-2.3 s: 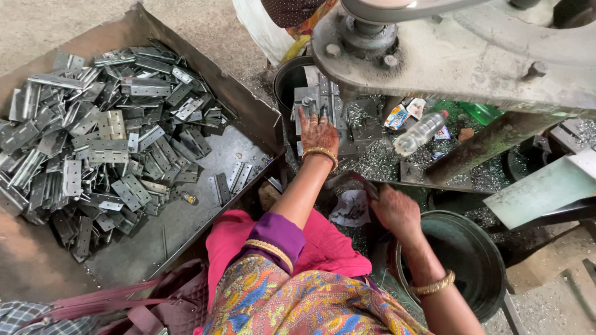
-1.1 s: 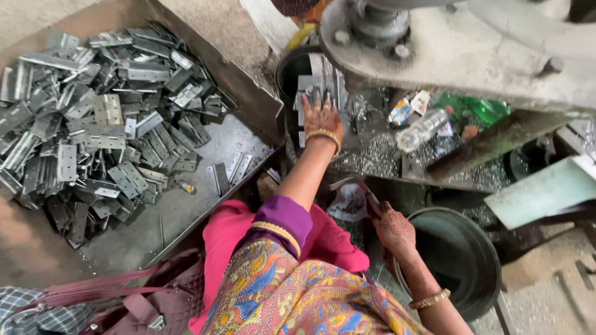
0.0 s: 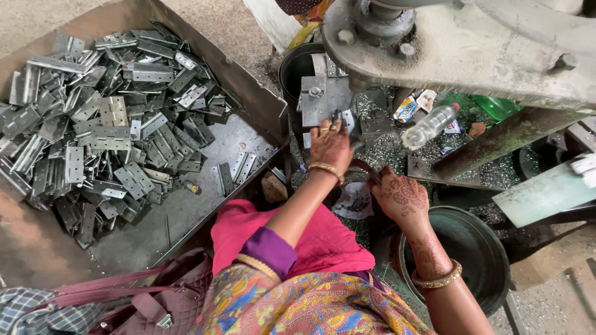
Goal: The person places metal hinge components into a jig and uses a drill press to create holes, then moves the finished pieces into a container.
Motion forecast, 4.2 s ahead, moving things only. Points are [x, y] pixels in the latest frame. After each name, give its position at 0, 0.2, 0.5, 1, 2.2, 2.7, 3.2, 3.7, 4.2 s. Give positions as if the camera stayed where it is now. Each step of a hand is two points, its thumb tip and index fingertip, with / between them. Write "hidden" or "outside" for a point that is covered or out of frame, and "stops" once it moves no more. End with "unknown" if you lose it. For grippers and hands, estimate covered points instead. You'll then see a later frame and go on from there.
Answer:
curved dark red drill press lever: [367, 169] [368, 167] [369, 169] [370, 194] [369, 168] [369, 178] [366, 182] [352, 165] [362, 172]
steel hinge: [343, 122] [345, 126] [340, 126] [324, 113] [330, 96] [326, 97] [321, 85] stops
steel hinge: [243, 167] [243, 167] [243, 167] [243, 167] [243, 167] [243, 167] [243, 167] [249, 172] [247, 183]
left hand: [353, 151]/[342, 136] [351, 151]/[341, 135] [360, 153]/[338, 127] [343, 131]/[336, 115] [340, 116]/[335, 112] [341, 119]/[334, 110] [281, 152]/[279, 140] [251, 171]/[243, 161] [253, 178]/[252, 170]
right hand: [374, 186]/[386, 177] [373, 186]/[387, 177] [373, 186]/[389, 178] [371, 209]/[385, 205] [376, 189]/[389, 183] [374, 201]/[389, 195] [382, 192]/[399, 184] [369, 163]/[383, 159] [378, 166]/[394, 162]

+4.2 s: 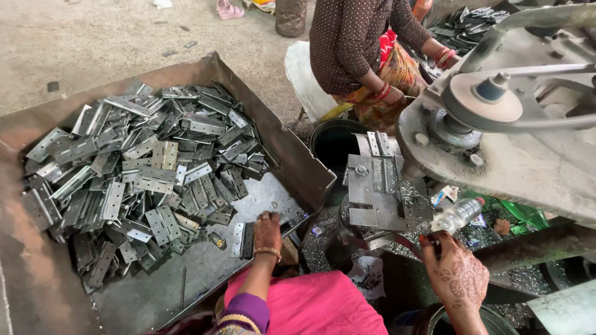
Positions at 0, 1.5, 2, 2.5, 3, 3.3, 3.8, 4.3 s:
curved dark red drill press lever: [402, 241] [393, 244] [394, 254] [395, 260] [395, 261] [395, 251] [397, 272] [411, 245]
steel hinge: [270, 228] [372, 178] [373, 176] [371, 168] [376, 166] [373, 164] [371, 162] [393, 221]
left hand: [274, 223]/[274, 214] [376, 191]/[368, 183] [373, 194]/[365, 188] [371, 188]/[366, 177] [374, 188]/[368, 182] [373, 186]/[367, 177] [374, 183]/[367, 173] [380, 226]/[384, 218]
right hand: [422, 239]/[435, 237] [399, 267]/[414, 264] [402, 279]/[415, 275] [400, 279]/[412, 277] [396, 281]/[407, 278] [401, 277]/[413, 272] [398, 286]/[410, 283] [418, 248]/[425, 240]

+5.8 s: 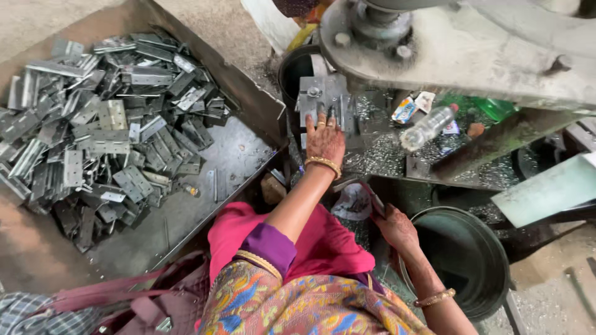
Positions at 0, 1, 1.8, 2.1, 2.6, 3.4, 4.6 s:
curved dark red drill press lever: [371, 195] [368, 180] [366, 177] [365, 174] [360, 174] [376, 186] [376, 202]
steel hinge: [335, 114] [330, 103] [332, 94] stops
steel hinge: [216, 185] [216, 185] [217, 185] [224, 183] [270, 135] [339, 113] [338, 110]
left hand: [339, 140]/[335, 133] [339, 129]/[333, 124] [235, 184]/[222, 181] [238, 187]/[231, 180] [280, 148]/[276, 132] [344, 139]/[338, 129] [341, 131]/[335, 123]
right hand: [374, 217]/[388, 214] [372, 203]/[389, 196] [385, 180]/[398, 171] [384, 176]/[396, 169] [376, 175]/[389, 166] [379, 212]/[391, 205] [376, 216]/[389, 212]

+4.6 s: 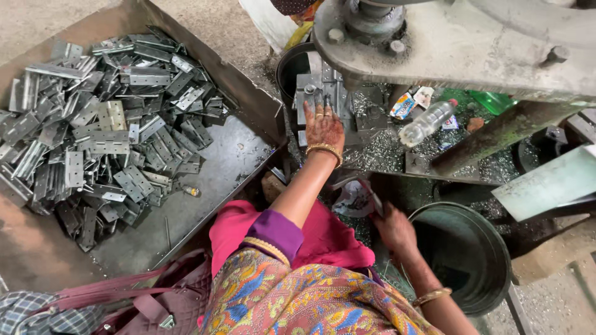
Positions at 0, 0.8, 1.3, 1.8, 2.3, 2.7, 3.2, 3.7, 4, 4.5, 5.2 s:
curved dark red drill press lever: [371, 194] [363, 172] [366, 169] [363, 173] [363, 173] [365, 173] [366, 173] [369, 179] [370, 184] [363, 166] [364, 164]
steel hinge: [332, 100] [340, 115] [342, 116] [329, 116] [328, 105] [327, 99] [326, 92] [329, 84] stops
left hand: [337, 123]/[331, 115] [340, 139]/[334, 126] [356, 126]/[356, 129] [339, 135]/[332, 126] [335, 123]/[331, 115] [332, 122]/[328, 113] [331, 114]/[327, 103] [336, 106]/[331, 96] [322, 120]/[323, 114] [257, 166]/[243, 154] [231, 171]/[226, 166]
right hand: [371, 208]/[383, 204] [375, 181]/[389, 173] [373, 171]/[385, 160] [369, 188]/[382, 178] [371, 200]/[385, 194] [371, 193]/[385, 188] [372, 199]/[388, 190] [373, 198]/[387, 194] [376, 199]/[392, 190] [388, 164]/[400, 165] [391, 163]/[403, 160]

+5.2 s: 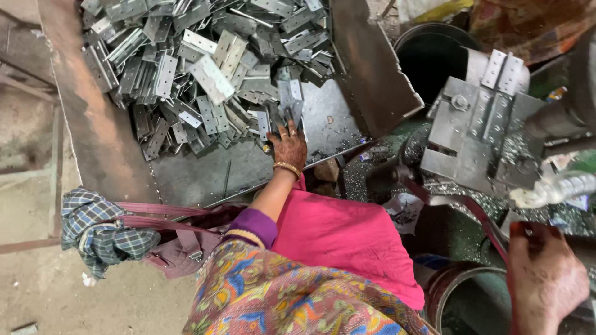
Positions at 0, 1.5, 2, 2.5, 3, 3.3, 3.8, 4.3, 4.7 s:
curved dark red drill press lever: [475, 209] [454, 239] [453, 238] [453, 239] [459, 237] [489, 227] [478, 226] [446, 238] [454, 240]
steel hinge: [287, 104] [469, 140] [471, 123] [476, 120] [485, 100] [470, 158] [468, 153] [458, 136] [472, 123]
left hand: [299, 136]/[295, 127] [464, 165]/[454, 148] [470, 152]/[466, 133] [469, 145]/[467, 128] [473, 136]/[468, 117] [453, 187]/[460, 174] [461, 175]/[456, 167] [460, 161]/[456, 147] [470, 150]/[464, 135]
right hand: [519, 229]/[532, 231] [448, 260]/[462, 258] [450, 258]/[467, 256] [450, 257]/[463, 259] [445, 257]/[459, 258] [509, 239]/[530, 230] [489, 237]/[507, 227] [442, 258]/[453, 259] [448, 255]/[462, 254]

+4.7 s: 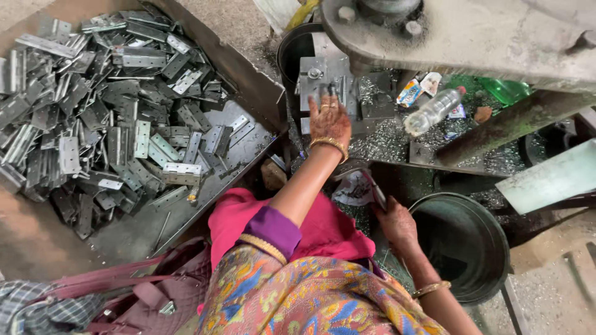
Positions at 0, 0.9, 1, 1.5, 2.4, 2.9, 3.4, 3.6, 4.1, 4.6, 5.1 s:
curved dark red drill press lever: [373, 187] [375, 184] [375, 188] [356, 156] [368, 165] [375, 180] [376, 190] [372, 164] [375, 174] [377, 185] [378, 185]
steel hinge: [336, 92] [334, 74] [329, 78] [338, 70] stops
steel hinge: [218, 140] [218, 140] [218, 140] [203, 141] [336, 124] [334, 104] [337, 108] [336, 102] [338, 99] [335, 85] [339, 85]
left hand: [343, 112]/[338, 103] [346, 98]/[340, 89] [345, 102]/[341, 96] [235, 146]/[219, 138] [355, 148]/[353, 133] [344, 118]/[340, 109] [344, 120]/[342, 113] [348, 119]/[344, 112] [345, 118]/[341, 109] [344, 110]/[340, 99] [341, 113]/[339, 104]
right hand: [372, 201]/[387, 196] [375, 197]/[390, 192] [373, 200]/[387, 197] [375, 158]/[385, 152] [374, 166]/[389, 160] [377, 198]/[392, 195] [378, 203]/[393, 203] [381, 189]/[397, 190] [379, 196]/[394, 193] [377, 197]/[394, 195] [375, 200]/[388, 199]

